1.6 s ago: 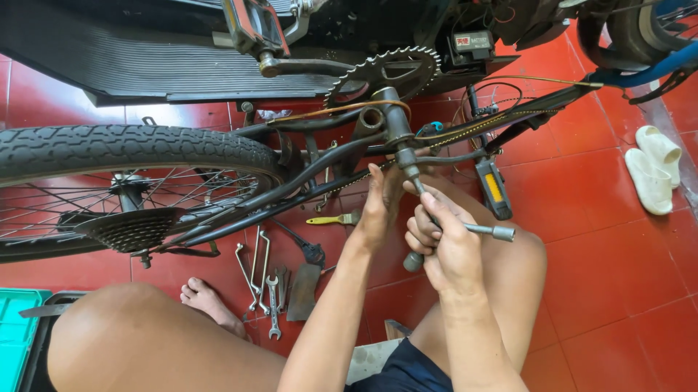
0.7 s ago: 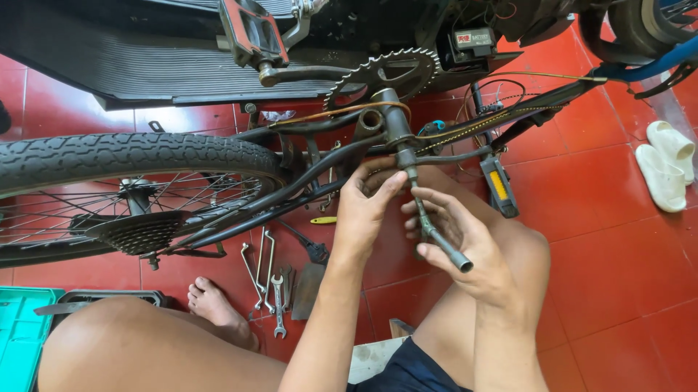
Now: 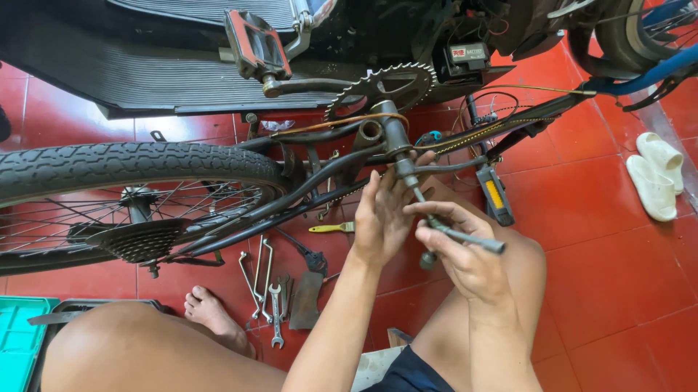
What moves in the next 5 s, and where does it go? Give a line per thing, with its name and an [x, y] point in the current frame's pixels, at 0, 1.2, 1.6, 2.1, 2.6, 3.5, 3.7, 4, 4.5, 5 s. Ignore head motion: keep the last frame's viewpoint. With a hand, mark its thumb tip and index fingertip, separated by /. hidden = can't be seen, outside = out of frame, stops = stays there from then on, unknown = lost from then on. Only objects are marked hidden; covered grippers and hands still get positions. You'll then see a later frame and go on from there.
Y-shaped socket wrench: [433, 222] [444, 248] [436, 234] [434, 234] [438, 231] [435, 231] [437, 232] [452, 237] [451, 242] hidden
bicycle crankset with pedals: [392, 125] [394, 124] [395, 124] [394, 126] [396, 125] [394, 122] [395, 124] [396, 123] [380, 151] [380, 151]
left hand: [371, 170]/[412, 149] [301, 186]/[321, 170] [401, 168]/[407, 169] [421, 166]/[408, 177] [389, 181]/[396, 175] [371, 178]/[371, 168] [395, 174]/[390, 163] [399, 179]/[395, 169] [405, 188]/[391, 171] [402, 183]/[388, 177]
right hand: [417, 232]/[417, 205] [421, 221]/[435, 183] [419, 220]/[402, 216] [424, 220]/[403, 213] [423, 230]/[409, 211] [423, 219]/[402, 209] [425, 218]/[405, 209] [435, 236]/[423, 220] [431, 242]/[421, 227] [357, 290]/[346, 281]

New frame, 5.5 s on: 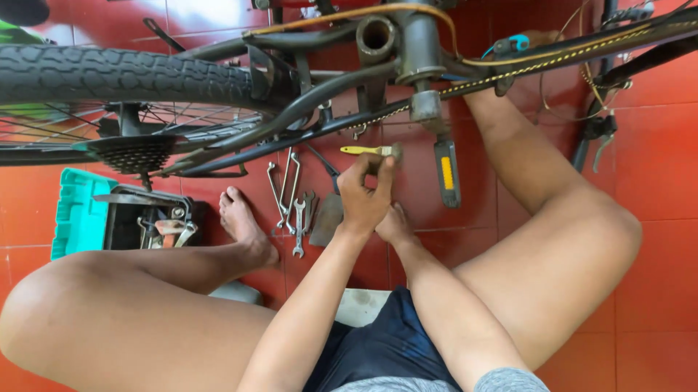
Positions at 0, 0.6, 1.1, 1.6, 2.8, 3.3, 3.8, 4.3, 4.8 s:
silver open-end wrench: [299, 228] [299, 228] [299, 228] [299, 228] [299, 228] [362, 159] [497, 142] [520, 127] [504, 150]
screwdriver with broken orange handle: [310, 211] [310, 211] [310, 211] hidden [284, 194] [317, 161] [396, 118] [401, 128] [389, 126]
gray and yellow sandpaper piece: [325, 220] [328, 223] [347, 215] [330, 223] stops
left hand: [389, 158]/[390, 169] [359, 209]/[358, 203] [354, 188]/[358, 185] [292, 212]/[287, 214] [291, 194]/[288, 193] [342, 140]/[330, 137] [461, 116]/[446, 94] [449, 128]/[444, 106] [436, 120]/[437, 97]
right hand: [377, 210]/[378, 205] [380, 215]/[380, 212] [381, 205]/[380, 203] [360, 211]/[357, 209] [343, 204]/[339, 194] [353, 172]/[350, 172] [458, 115]/[445, 122] [449, 101]/[470, 98] [451, 111]/[466, 122]

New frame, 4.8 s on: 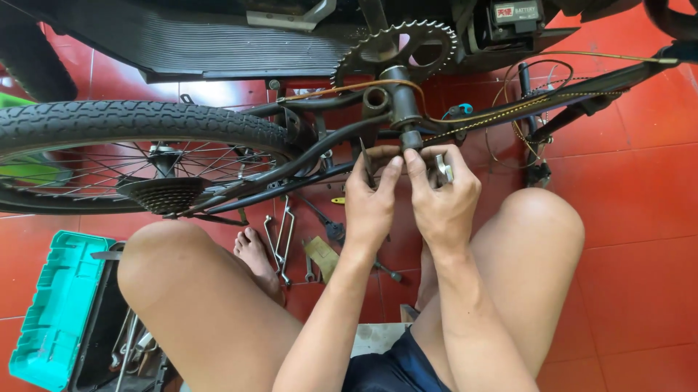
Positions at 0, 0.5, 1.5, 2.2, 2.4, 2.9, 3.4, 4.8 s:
silver open-end wrench: [443, 172] [438, 174] [354, 233] [355, 250] [349, 232] [399, 207] [639, 95] [627, 17]
screwdriver with broken orange handle: [368, 170] [370, 190] [348, 219] [327, 252] [333, 231] [354, 198] [497, 100] [485, 59]
left hand: [399, 163]/[398, 150] [403, 166]/[394, 154] [361, 205]/[366, 208] [335, 250]/[336, 254] [333, 222]/[344, 230] [318, 172]/[331, 152] [382, 128]/[383, 122] [405, 120]/[405, 106]
right hand: [408, 155]/[418, 162] [409, 165]/[413, 161] [363, 244]/[364, 233] [358, 263]/[359, 261] [348, 239]/[350, 238] [364, 222]/[369, 213] [586, 65]/[578, 74] outside/[547, 3]

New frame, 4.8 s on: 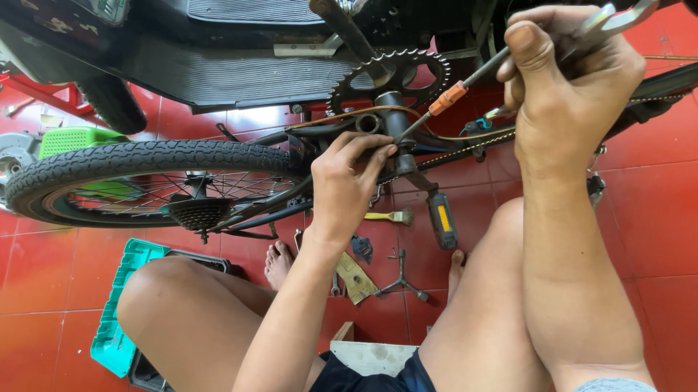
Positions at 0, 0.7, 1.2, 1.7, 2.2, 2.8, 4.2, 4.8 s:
silver open-end wrench: [567, 60] [512, 76] [496, 72] [521, 80] [523, 84] [538, 64] [580, 42] outside
screwdriver with broken orange handle: [458, 90] [453, 85] [441, 86] [437, 82] [432, 75] [428, 61] [443, 87] [441, 89]
left hand: [389, 151]/[387, 137] [387, 151]/[387, 137] [416, 144]/[403, 105] [419, 126]/[418, 119] [423, 116]/[421, 122] [419, 111]/[426, 103] [412, 131]/[421, 120] [415, 133]/[419, 121]
right hand: [511, 28]/[522, 27] [473, 50]/[472, 64] [451, 51]/[455, 60] [511, 80]/[500, 60] [520, 99]/[503, 79] [534, 83]/[525, 48] [568, 46]/outside outside

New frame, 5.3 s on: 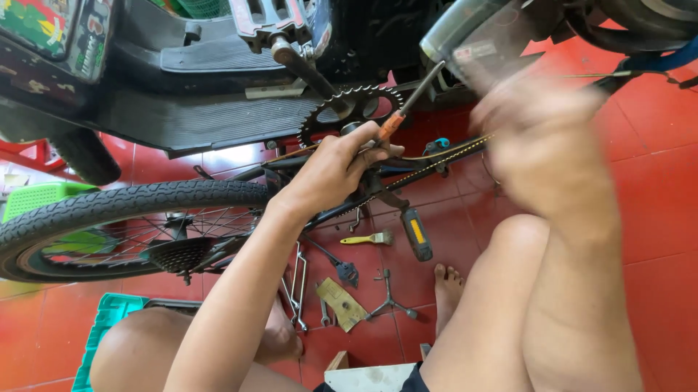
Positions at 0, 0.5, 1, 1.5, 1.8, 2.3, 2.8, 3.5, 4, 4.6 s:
silver open-end wrench: [491, 60] [530, 79] [514, 60] [452, 115] [568, 72] [428, 151] [411, 156] [437, 152] [428, 163] [440, 170]
screwdriver with broken orange handle: [399, 115] [388, 99] [396, 110] [401, 122] [399, 118] [343, 183] [358, 191] [318, 210] [334, 202] [334, 198]
left hand: [380, 156]/[380, 145] [371, 149]/[389, 130] [372, 155]/[389, 140] [383, 160]/[379, 155] [377, 159]/[390, 145] [355, 190]/[363, 195] [356, 200]/[365, 188] [333, 207]/[339, 211] [347, 206]/[354, 207] [351, 203]/[357, 204]
right hand: [501, 121]/[474, 102] [521, 107]/[532, 49] [505, 92]/[491, 116] [465, 136]/[434, 94] [547, 90]/[610, 14] [417, 170]/[394, 156] [394, 175]/[380, 165] [411, 170]/[387, 150] [406, 175]/[373, 173] [409, 172]/[387, 160]

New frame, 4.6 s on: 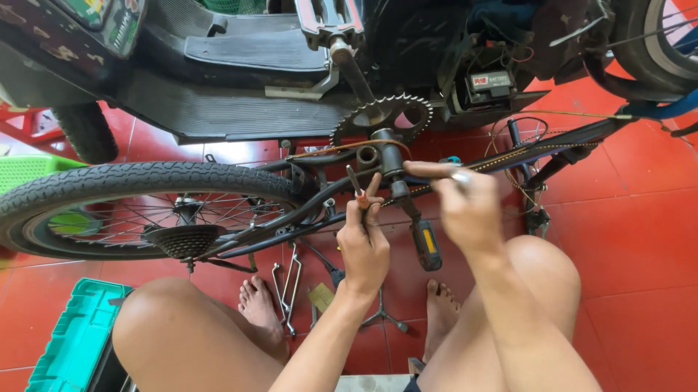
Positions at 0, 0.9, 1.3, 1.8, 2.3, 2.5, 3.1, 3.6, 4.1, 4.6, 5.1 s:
silver open-end wrench: [461, 181] [447, 182] [446, 182] [454, 180] [455, 208] [404, 234] [323, 271] [360, 283] [373, 290] stops
screwdriver with broken orange handle: [361, 196] [362, 199] [361, 200] [356, 206] [343, 234] [315, 245] [294, 284] [315, 276] [324, 294] stops
left hand: [376, 202]/[382, 204] [376, 206]/[385, 208] [379, 207]/[389, 210] [371, 208]/[381, 209] [363, 220]/[366, 204] [323, 248]/[352, 249] [303, 278]/[306, 272] [312, 272]/[311, 271] [307, 307]/[303, 307] [302, 309]/[301, 307] [300, 305]/[298, 301]
right hand: [431, 180]/[413, 166] [432, 184]/[419, 169] [425, 190]/[413, 181] [434, 188]/[419, 180] [430, 190]/[420, 173] [386, 211]/[366, 196] [315, 281]/[316, 276] [370, 288]/[375, 287] [385, 296]/[389, 297] [387, 296]/[394, 300] [347, 315]/[345, 313]

